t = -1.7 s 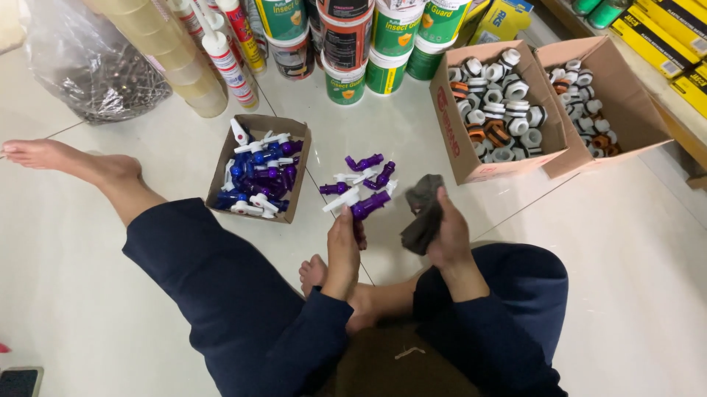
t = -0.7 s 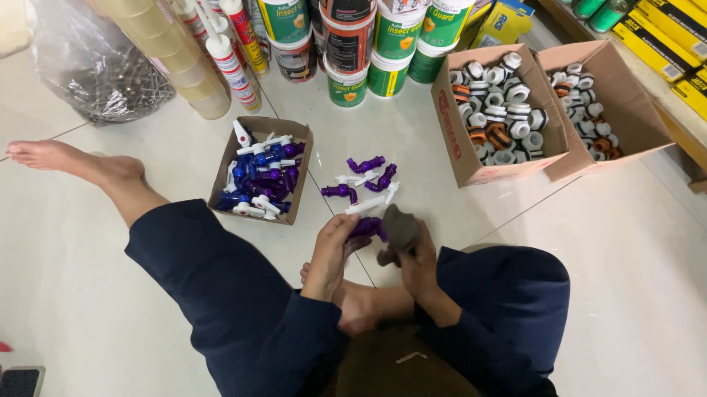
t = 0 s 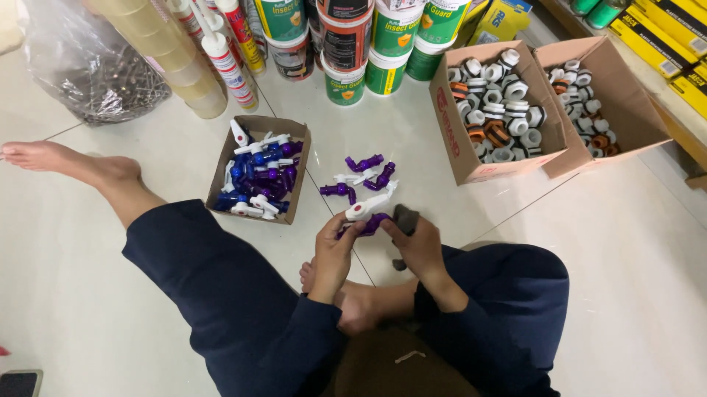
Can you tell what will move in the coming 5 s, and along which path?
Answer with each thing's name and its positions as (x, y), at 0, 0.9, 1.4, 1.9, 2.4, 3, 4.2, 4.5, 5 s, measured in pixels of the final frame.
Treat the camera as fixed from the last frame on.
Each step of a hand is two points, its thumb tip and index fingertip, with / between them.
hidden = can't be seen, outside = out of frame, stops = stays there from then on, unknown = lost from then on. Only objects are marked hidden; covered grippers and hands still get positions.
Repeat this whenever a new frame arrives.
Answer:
dark grey cloth: (404, 224) (422, 230) (429, 227) (425, 209) (413, 193) (403, 217) (400, 235) (375, 235) (382, 250)
purple tap with white handle: (368, 218) (266, 169) (282, 171) stops
purple tap with white handle: (338, 190) (338, 190) (349, 190) (345, 206) (359, 194) (379, 213) (374, 205) (354, 203) (356, 220)
left hand: (363, 224)/(362, 214) (276, 176)/(259, 168) (343, 197)/(336, 177) (344, 216)/(339, 213) (362, 210)/(354, 203) (373, 231)/(370, 231) (373, 217)/(364, 209) (348, 207)/(355, 200) (368, 215)/(361, 219)
right hand: (381, 218)/(398, 235) (430, 201)/(421, 211) (449, 209)/(429, 203) (438, 200)/(437, 202) (440, 195)/(419, 174) (415, 184)/(402, 203) (395, 202)/(392, 221) (364, 237)/(371, 242) (370, 224)/(376, 237)

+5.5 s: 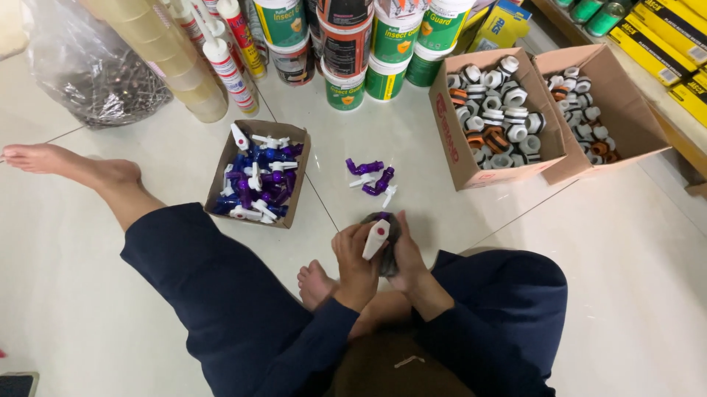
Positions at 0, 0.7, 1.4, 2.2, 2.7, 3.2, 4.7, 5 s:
dark grey cloth: (388, 245) (428, 238) (423, 239) (396, 205) (406, 205) (403, 217) (387, 239) (389, 246)
purple tap with white handle: (378, 234) (243, 174) stops
purple tap with white handle: (382, 183) (382, 183) (384, 195) (372, 201) (378, 209) (370, 209) (369, 226) (372, 232)
left hand: (388, 240)/(375, 224) (298, 177)/(282, 164) (378, 215)/(374, 208) (375, 226)/(373, 222) (352, 213)/(368, 221) (344, 212)/(363, 221) (370, 233)/(366, 230) (375, 241)/(368, 229)
right hand: (405, 210)/(377, 225) (442, 212)/(431, 220) (435, 215)/(427, 220) (387, 218)/(388, 224) (411, 215)/(402, 207) (379, 220)/(392, 227) (376, 209)/(379, 235) (399, 197)/(388, 223)

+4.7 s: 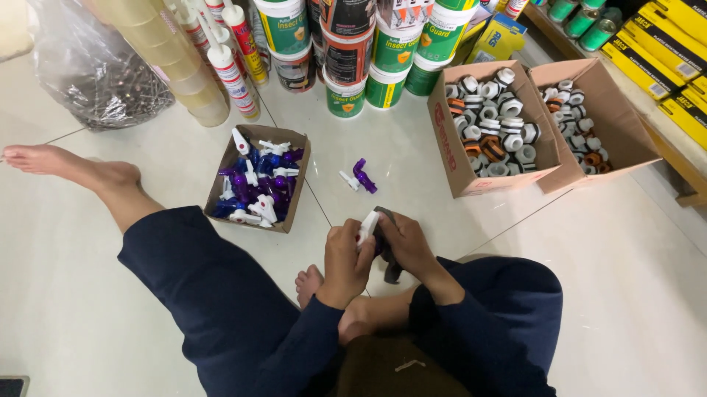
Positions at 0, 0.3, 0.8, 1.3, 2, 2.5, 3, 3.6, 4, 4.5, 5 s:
dark grey cloth: (387, 243) (388, 250) (368, 256) (418, 247) (414, 239) (387, 195) (403, 194) (397, 215) (388, 235) (381, 236) (380, 244)
purple tap with white handle: (368, 230) (371, 236) (331, 209) (248, 150) stops
purple tap with white handle: (361, 176) (361, 176) (361, 176) (361, 176) (360, 182) (372, 194) (387, 212) (383, 212) (378, 206) (355, 223) (358, 235)
left hand: (370, 237)/(365, 234) (375, 245)/(368, 233) (322, 205)/(323, 210) (298, 156)/(273, 148) (356, 189)/(359, 197) (370, 207)/(382, 216) (369, 217)/(381, 227) (363, 217)/(374, 222) (354, 214)/(366, 221) (370, 211)/(352, 210) (347, 216)/(345, 211)
right hand: (376, 213)/(378, 239) (398, 201)/(387, 227) (358, 254)/(363, 263) (417, 229)/(415, 243) (413, 217)/(408, 232) (383, 217)/(378, 212) (404, 195)/(398, 193) (395, 203)/(385, 213) (373, 222)/(380, 228) (371, 247)/(378, 252) (372, 225)/(372, 242)

